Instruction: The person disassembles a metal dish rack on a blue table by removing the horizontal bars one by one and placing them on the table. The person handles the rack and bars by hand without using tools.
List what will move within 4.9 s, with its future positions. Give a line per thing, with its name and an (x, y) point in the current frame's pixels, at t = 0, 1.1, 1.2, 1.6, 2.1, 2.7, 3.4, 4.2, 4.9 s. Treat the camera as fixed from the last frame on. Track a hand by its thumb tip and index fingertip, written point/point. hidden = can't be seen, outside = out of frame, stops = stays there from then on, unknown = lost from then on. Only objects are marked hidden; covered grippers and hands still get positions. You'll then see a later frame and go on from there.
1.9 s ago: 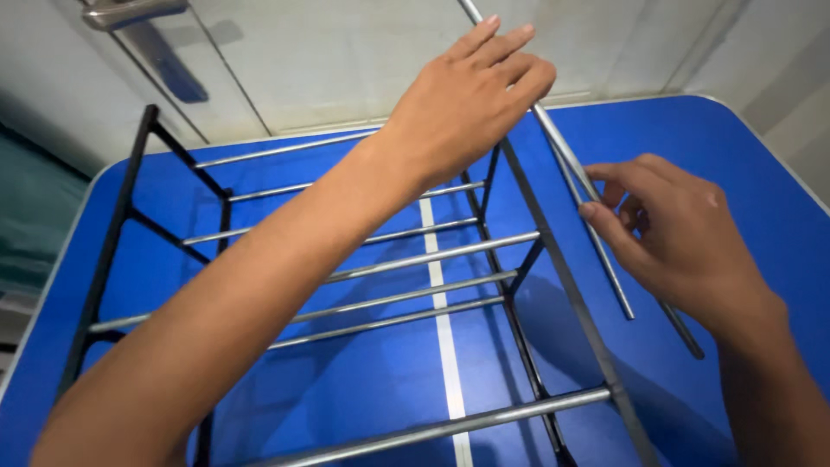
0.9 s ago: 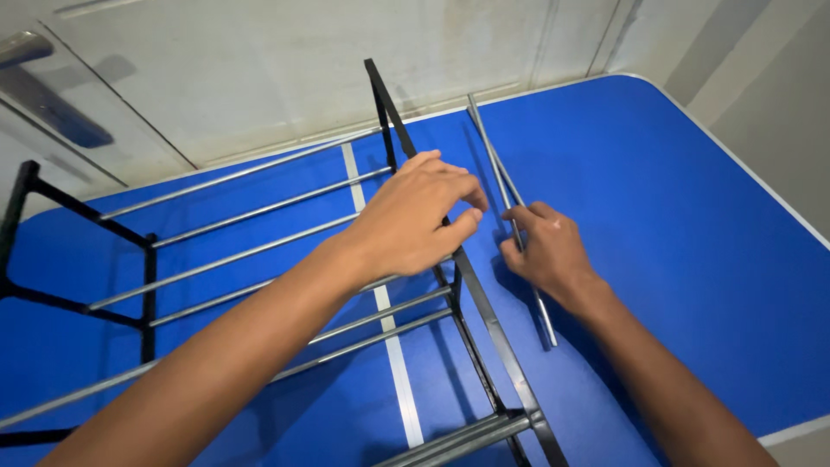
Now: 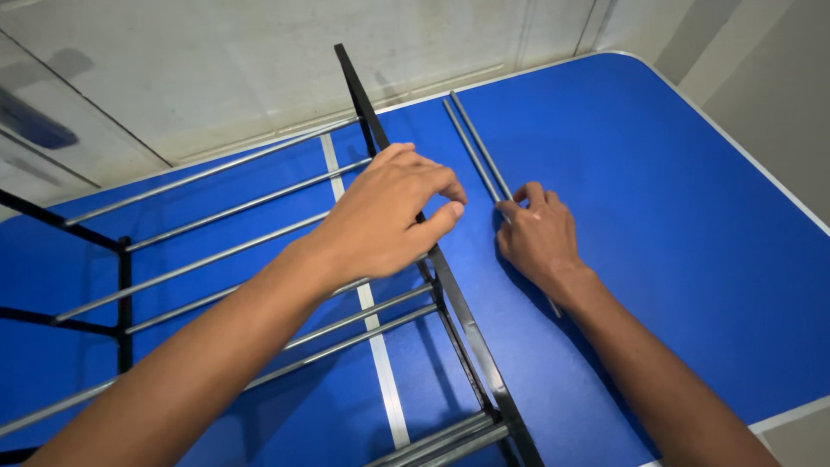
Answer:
black-framed metal dish rack: (253, 292) (253, 292) (253, 292) (253, 292) (253, 292) (237, 302) (253, 268) (236, 262) (235, 264)
silver metal rod: (201, 350) (201, 350) (201, 350) (201, 350) (201, 350) (185, 300) (193, 235) (181, 226) (183, 226)
left hand: (457, 213)/(454, 205) (455, 216)/(454, 208) (456, 215)/(455, 207) (472, 184)/(459, 166) (425, 270)/(400, 238) (390, 241)/(385, 222) (400, 186)/(390, 175) (407, 167)/(401, 150) (407, 169)/(399, 153)
right hand: (507, 226)/(500, 207) (500, 221)/(496, 197) (497, 222)/(496, 195) (494, 216)/(494, 192) (464, 246)/(451, 214) (417, 252)/(405, 187) (419, 212)/(423, 156) (425, 223)/(411, 137) (422, 222)/(411, 142)

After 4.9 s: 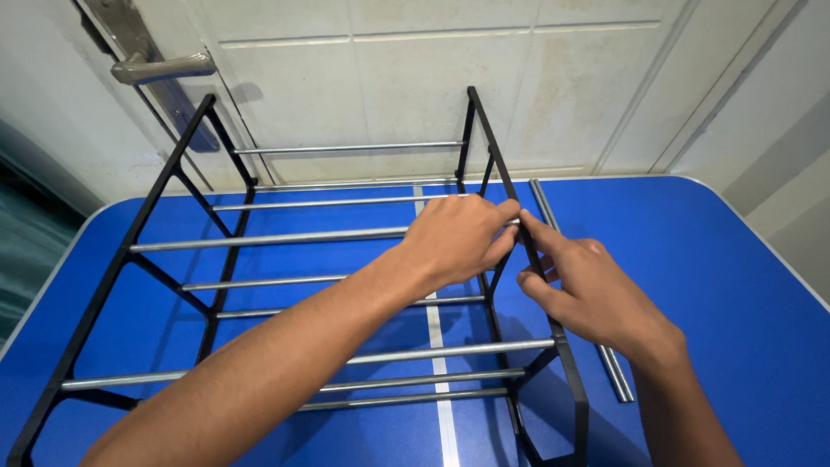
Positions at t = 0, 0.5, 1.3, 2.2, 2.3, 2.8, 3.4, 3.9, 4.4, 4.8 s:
black-framed metal dish rack: (335, 279) (335, 278) (334, 288) (310, 292) (309, 291) (315, 298) (319, 290) (323, 293) (345, 281) (345, 281)
silver metal rod: (324, 235) (321, 238) (312, 264) (211, 301) (214, 301) (233, 300) (238, 302) (224, 283) (248, 262) (366, 262)
left hand: (513, 232)/(507, 218) (498, 233)/(488, 208) (88, 302)/(71, 271) (21, 338)/(22, 313) (19, 338)/(22, 313) (22, 341)/(21, 316) (22, 338)/(20, 311) (35, 337)/(31, 305) (21, 314)/(33, 277) (244, 258)/(255, 218)
right hand: (521, 277)/(520, 212) (511, 269)/(519, 204) (191, 319)/(126, 289) (169, 332)/(67, 314) (167, 335)/(74, 314) (181, 327)/(90, 309) (190, 343)/(102, 306) (189, 311)/(79, 295) (180, 304)/(147, 270) (403, 291)/(369, 240)

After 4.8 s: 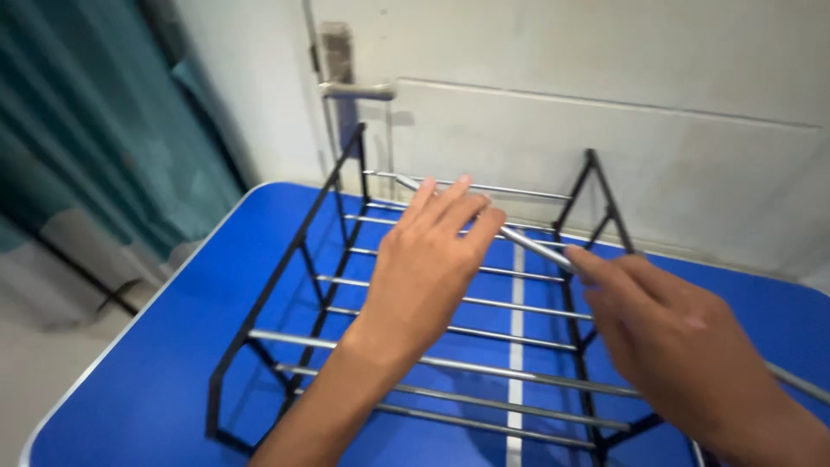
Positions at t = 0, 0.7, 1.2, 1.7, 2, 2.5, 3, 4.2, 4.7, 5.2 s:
silver metal rod: (584, 272) (785, 267) (783, 334) (714, 372) (700, 370) (692, 365) (701, 356) stops
left hand: (476, 244)/(496, 215) (771, 259)/(809, 248) (773, 355)/(758, 325) (754, 351)/(726, 329) (752, 351)/(725, 328) (749, 352)/(722, 327) (746, 352)/(724, 327) (746, 354)/(721, 322) (752, 340)/(739, 312) (715, 374)/(694, 352)
right hand: (593, 307)/(576, 256) outside (799, 353)/(809, 340) (718, 372)/(718, 361) (706, 372)/(704, 370) (690, 383)/(696, 372) (709, 386)/(705, 368) (713, 386)/(705, 358) (705, 380)/(703, 354) (739, 353)/(742, 327)

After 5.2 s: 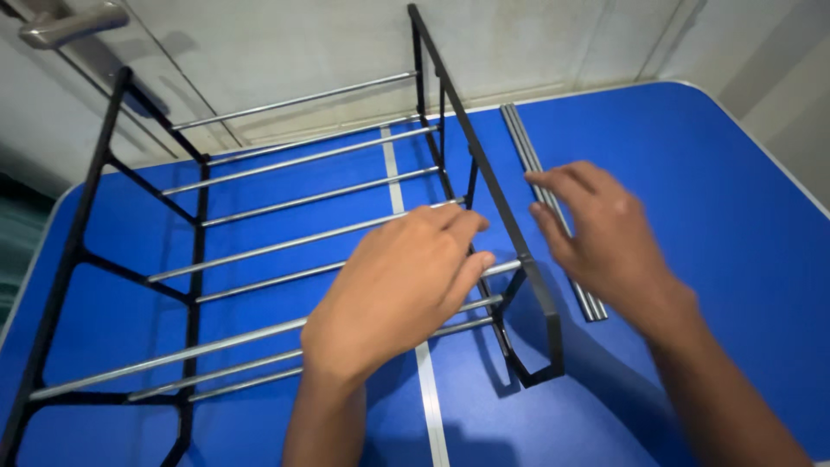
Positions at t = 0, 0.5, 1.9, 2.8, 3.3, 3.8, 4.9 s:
black-framed metal dish rack: (305, 240) (290, 243) (279, 255) (268, 265) (260, 271) (181, 333) (205, 300)
silver metal rod: (279, 328) (266, 339) (262, 327) (253, 335) (250, 341) (216, 385) (119, 440)
left hand: (488, 261)/(472, 240) (506, 284)/(484, 259) (504, 281)/(492, 257) (499, 282)/(484, 262) (502, 287)/(484, 263) (338, 380)/(302, 316) outside
right hand: (533, 210)/(530, 179) (529, 323)/(507, 235) (526, 341)/(508, 242) (523, 346)/(495, 225) (516, 346)/(498, 222) (437, 388)/(388, 280) (28, 457)/outside

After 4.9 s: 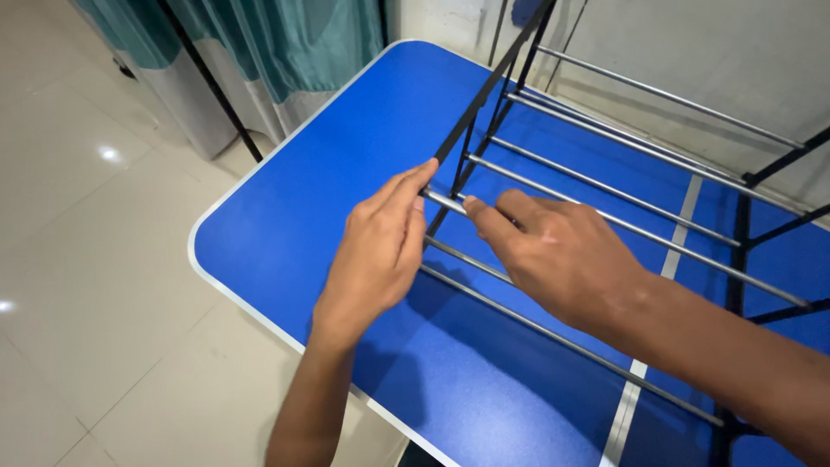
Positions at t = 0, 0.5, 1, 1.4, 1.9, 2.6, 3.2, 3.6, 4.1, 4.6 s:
silver metal rod: (622, 292) (621, 296) (630, 301) (682, 282) outside outside outside outside outside outside
left hand: (420, 199)/(435, 157) (419, 200)/(427, 156) (420, 201)/(432, 156) (492, 229)/(517, 199) (719, 174)/(769, 149) outside outside outside outside outside
right hand: (500, 240)/(475, 203) (476, 238)/(478, 204) (505, 244)/(511, 232) (518, 240)/(539, 228) outside outside outside outside outside outside

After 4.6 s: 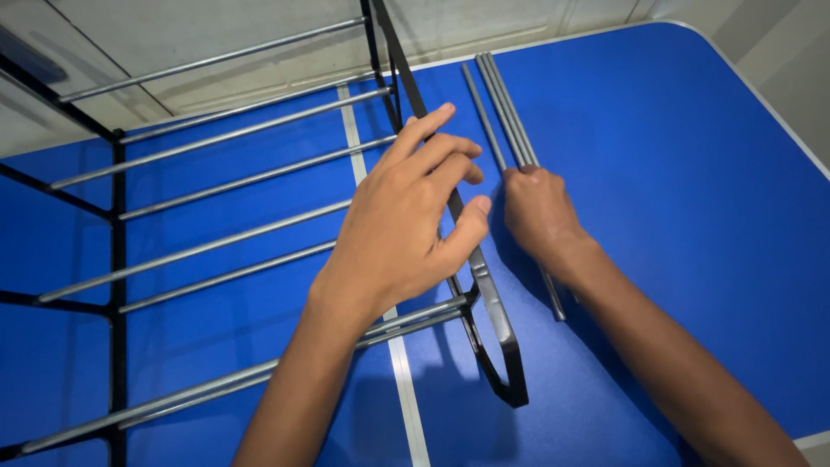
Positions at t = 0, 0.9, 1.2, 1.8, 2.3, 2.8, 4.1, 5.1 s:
black-framed metal dish rack: (240, 236) (240, 236) (240, 236) (240, 236) (240, 236) (273, 269) (255, 361) (252, 368)
silver metal rod: (511, 189) (518, 176) (518, 177) (508, 207) stops
left hand: (483, 205)/(473, 185) (483, 207)/(475, 181) (485, 208)/(475, 182) (483, 186)/(463, 129) (309, 173)/(295, 151) (275, 148)/(280, 135) (368, 182)/(352, 147) (386, 143)/(379, 135)
right hand: (515, 195)/(513, 188) (527, 183)/(515, 166) (519, 184)/(516, 166) (509, 173)/(513, 137) (377, 218)/(343, 167) (348, 186)/(325, 133) (418, 81)/(383, 43) (423, 114)/(394, 74)

